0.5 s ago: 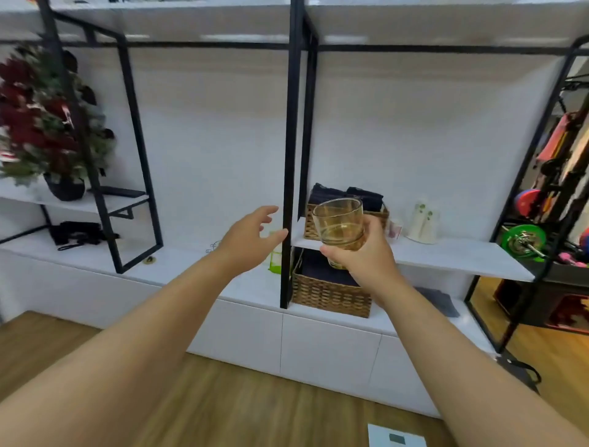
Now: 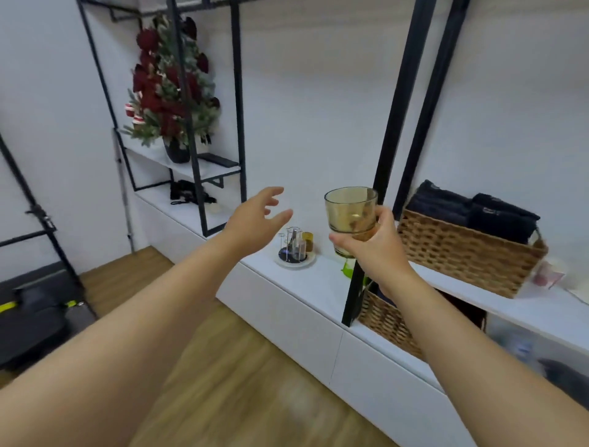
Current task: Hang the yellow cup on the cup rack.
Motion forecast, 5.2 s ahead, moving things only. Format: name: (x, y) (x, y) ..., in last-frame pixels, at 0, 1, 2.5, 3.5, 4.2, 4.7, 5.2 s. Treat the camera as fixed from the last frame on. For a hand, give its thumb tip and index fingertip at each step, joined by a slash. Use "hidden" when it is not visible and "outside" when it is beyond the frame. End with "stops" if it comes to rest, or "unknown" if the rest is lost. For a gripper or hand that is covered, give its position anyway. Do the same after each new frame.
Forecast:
yellow translucent glass cup: (352, 219) (277, 164) (285, 214) (291, 237) (286, 239) (285, 244) (283, 245)
left hand: (291, 209)/(283, 189) (285, 160)/(277, 139) (274, 218)/(280, 213) (279, 235)/(285, 230) (278, 226)/(285, 231) stops
right hand: (329, 235)/(363, 208) (264, 172)/(283, 164) (290, 212)/(289, 214) (291, 233)/(304, 232) (282, 236)/(294, 229) (281, 242)/(291, 235) (277, 244)/(290, 236)

